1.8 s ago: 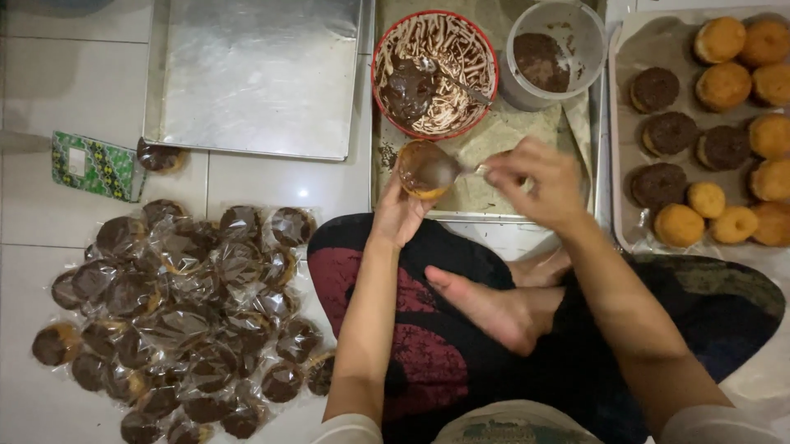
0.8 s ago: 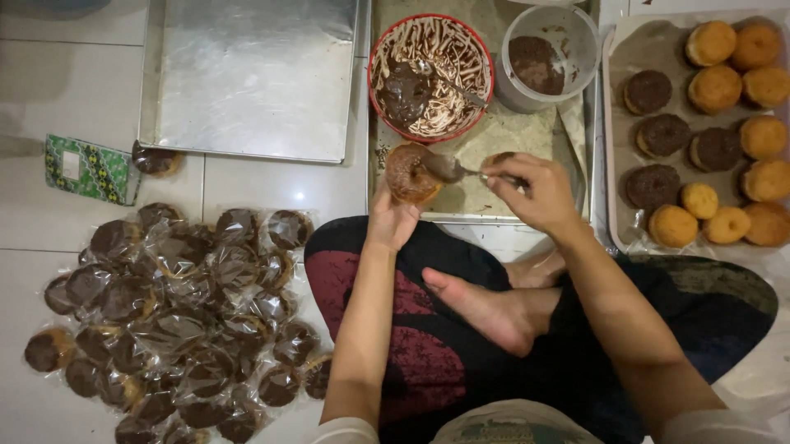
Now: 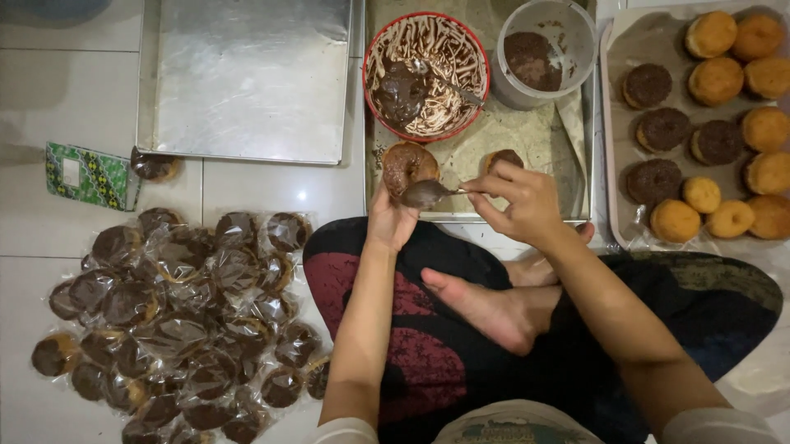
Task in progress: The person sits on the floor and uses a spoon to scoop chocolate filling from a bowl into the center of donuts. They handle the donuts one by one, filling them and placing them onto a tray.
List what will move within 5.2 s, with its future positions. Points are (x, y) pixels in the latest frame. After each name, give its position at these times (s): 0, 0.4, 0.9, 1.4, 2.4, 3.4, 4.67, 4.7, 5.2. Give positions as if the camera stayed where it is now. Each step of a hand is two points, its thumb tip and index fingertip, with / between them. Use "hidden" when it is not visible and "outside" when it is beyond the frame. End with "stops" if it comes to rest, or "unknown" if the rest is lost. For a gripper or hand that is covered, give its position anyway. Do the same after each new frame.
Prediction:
large chocolate-glazed donut: (409, 170) (406, 168) (395, 162) (420, 177) (433, 195) (420, 181) (430, 189) (429, 187) (430, 181)
metal spoon: (452, 192) (482, 157) (445, 205) (455, 166) (481, 155) (475, 197) (465, 165) (472, 163) (487, 185)
left hand: (387, 171)/(403, 159) (386, 165)/(403, 156) (381, 168)/(384, 147) (395, 173)/(403, 147) (408, 177)/(430, 166) (397, 177)/(419, 168) (407, 174)/(417, 162) (407, 174)/(416, 161) (411, 170)/(423, 159)
right hand: (471, 193)/(464, 191) (502, 163)/(497, 157) (459, 211)/(449, 202) (474, 178)/(467, 170) (499, 164)/(498, 157) (485, 201)/(482, 194) (484, 171)/(486, 167) (489, 169)/(491, 164) (504, 187)/(515, 188)

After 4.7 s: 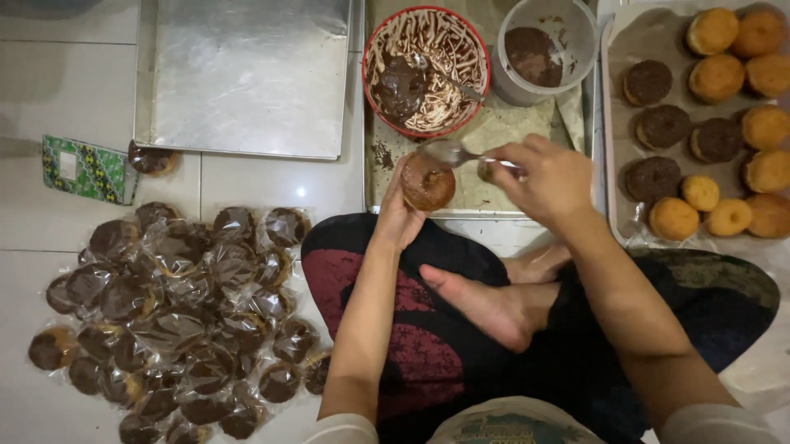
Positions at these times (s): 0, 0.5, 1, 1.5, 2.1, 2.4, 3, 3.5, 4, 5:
large chocolate-glazed donut: (428, 181) (429, 176) (427, 183) (372, 155) (371, 146) (374, 146) (396, 156) (404, 153) (399, 159) (423, 166)
metal spoon: (472, 157) (486, 179) (454, 155) (443, 101) (446, 103) (456, 113) (442, 128) (441, 160) (447, 176) (451, 176)
left hand: (406, 168)/(415, 155) (410, 164)/(422, 153) (405, 168)/(425, 160) (350, 158)/(359, 146) (346, 150)/(346, 136) (350, 152)/(350, 140) (371, 148)/(376, 135) (380, 151)/(385, 136) (377, 158)/(378, 142) (401, 157)/(416, 149)
right hand: (489, 162)/(491, 157) (504, 181)/(516, 182) (476, 160)/(477, 155) (456, 109)/(454, 105) (458, 110)/(454, 106) (464, 120)/(458, 118) (455, 130)/(449, 124) (447, 155)/(442, 152) (458, 178)/(451, 171) (463, 178)/(456, 172)

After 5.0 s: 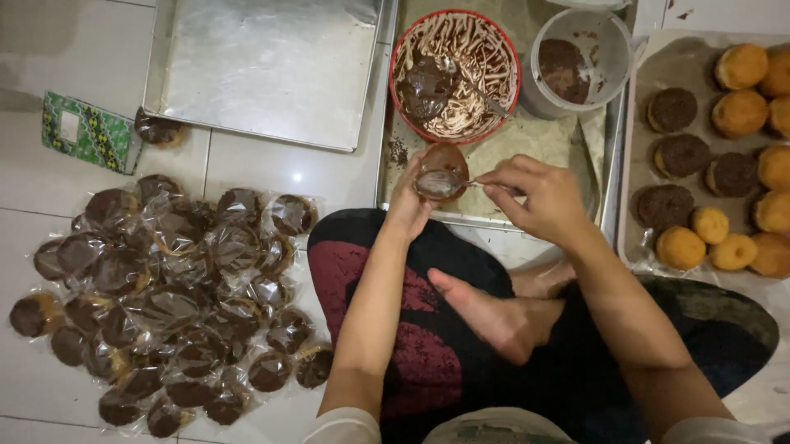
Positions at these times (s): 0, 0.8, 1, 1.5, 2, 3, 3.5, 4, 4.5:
large chocolate-glazed donut: (441, 171) (424, 162) (419, 167) (402, 164) (503, 200) (742, 116) outside (595, 78) (626, 83)
metal spoon: (465, 184) (484, 170) (490, 151) (477, 87) stops
clear plastic tub of chocolate sprinkles: (576, 62) (576, 62) (576, 62) (576, 62) (576, 62) (576, 62) (587, 97) (591, 90) (591, 90)
left hand: (420, 159)/(436, 153) (405, 158)/(420, 150) (399, 161)/(414, 152) (391, 164)/(402, 151) (471, 204)/(475, 184) (592, 103)/(545, 105) (557, 111)/(545, 101) (580, 138)/(544, 119) (461, 170)/(463, 167)
right hand: (486, 189)/(479, 182) (514, 169)/(510, 159) (506, 158)/(503, 149) (490, 132)/(493, 92) (526, 227)/(539, 194) (745, 137)/(772, 123) outside (584, 94)/(599, 73) (651, 83)/(639, 63)

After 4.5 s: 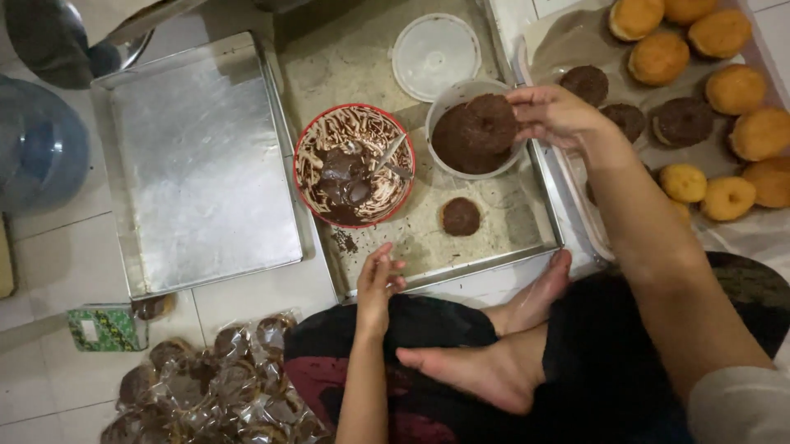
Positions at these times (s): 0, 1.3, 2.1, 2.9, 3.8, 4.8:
large chocolate-glazed donut: (489, 123) (493, 125) (468, 118) (509, 135) (455, 141) (548, 60)
left hand: (383, 257)/(389, 247) (384, 241)/(386, 234) (388, 242)/(389, 233) (469, 155)/(472, 138) (426, 213)/(423, 198) (405, 246)/(405, 237)
right hand: (510, 115)/(492, 101) (510, 122)/(490, 102) (486, 125)/(479, 84) (548, 147)/(530, 102) (472, 151)/(465, 121) (573, 79)/(563, 53)

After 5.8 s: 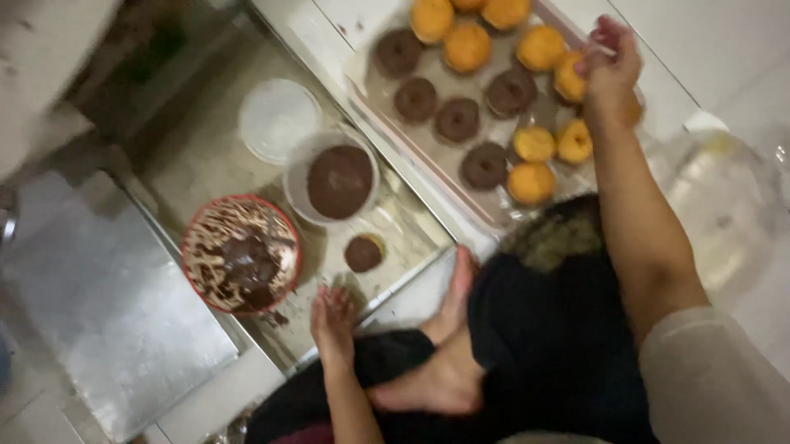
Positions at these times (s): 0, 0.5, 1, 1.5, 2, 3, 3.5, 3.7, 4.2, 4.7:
small golden ring donut: (574, 141) (574, 141) (564, 152) (571, 163) (460, 210) (355, 328) (322, 342) (317, 345) (320, 317) (332, 311)
smallest yellow donut: (533, 143) (533, 143) (533, 143) (533, 143) (533, 143) (533, 143) (533, 143) (533, 143) (535, 122) (398, 259)
left hand: (318, 300)/(324, 287) (316, 310)/(319, 299) (321, 314)/(321, 303) (322, 333)/(331, 296) (329, 318)/(343, 291) (361, 317)/(344, 291) (302, 329)/(313, 299) (293, 336)/(312, 300) (313, 317)/(310, 303) (331, 306)/(319, 295)
right hand: (590, 48)/(600, 21) (555, 134)/(549, 121) (558, 148)/(561, 123) (579, 155)/(587, 112) (467, 197)/(468, 186) (377, 329)/(362, 289) (429, 248)/(412, 221) (523, 126)/(536, 129) (522, 137)/(549, 103) (406, 271)/(387, 245)

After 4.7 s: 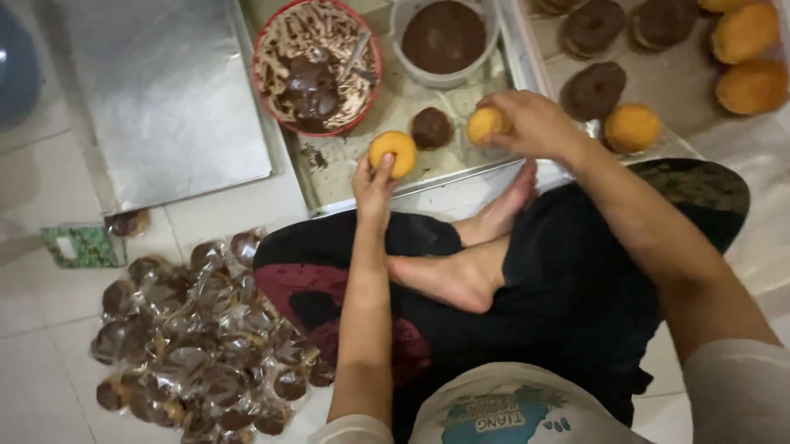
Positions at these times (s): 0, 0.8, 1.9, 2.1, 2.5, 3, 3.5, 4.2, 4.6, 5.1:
metal spoon: (353, 59) (353, 59) (339, 86) (351, 88) (366, 138) (370, 165) (393, 144) (388, 167) (403, 161) (430, 154)
small golden ring donut: (393, 154) (350, 163) (333, 159) (339, 157) (347, 156) (357, 159) (359, 164) (372, 163) (384, 166) (381, 163)
smallest yellow donut: (486, 125) hidden (445, 147) stops
left hand: (388, 155)/(375, 144) (307, 172)/(356, 132) (301, 172)/(331, 132) (306, 171)/(336, 134) (312, 165)/(344, 139) (320, 158)/(359, 143) (325, 156)/(364, 147) (345, 154)/(382, 148) (359, 151)/(392, 149) (351, 152)/(387, 145)
right hand: (487, 142)/(480, 107) (418, 123)/(406, 105) (363, 74)/(368, 75) (368, 94)/(372, 87) (377, 145)/(376, 128) (382, 165)/(387, 159) (411, 147)/(415, 141) (398, 172)/(405, 170) (423, 160)/(419, 161) (446, 150)/(450, 144)

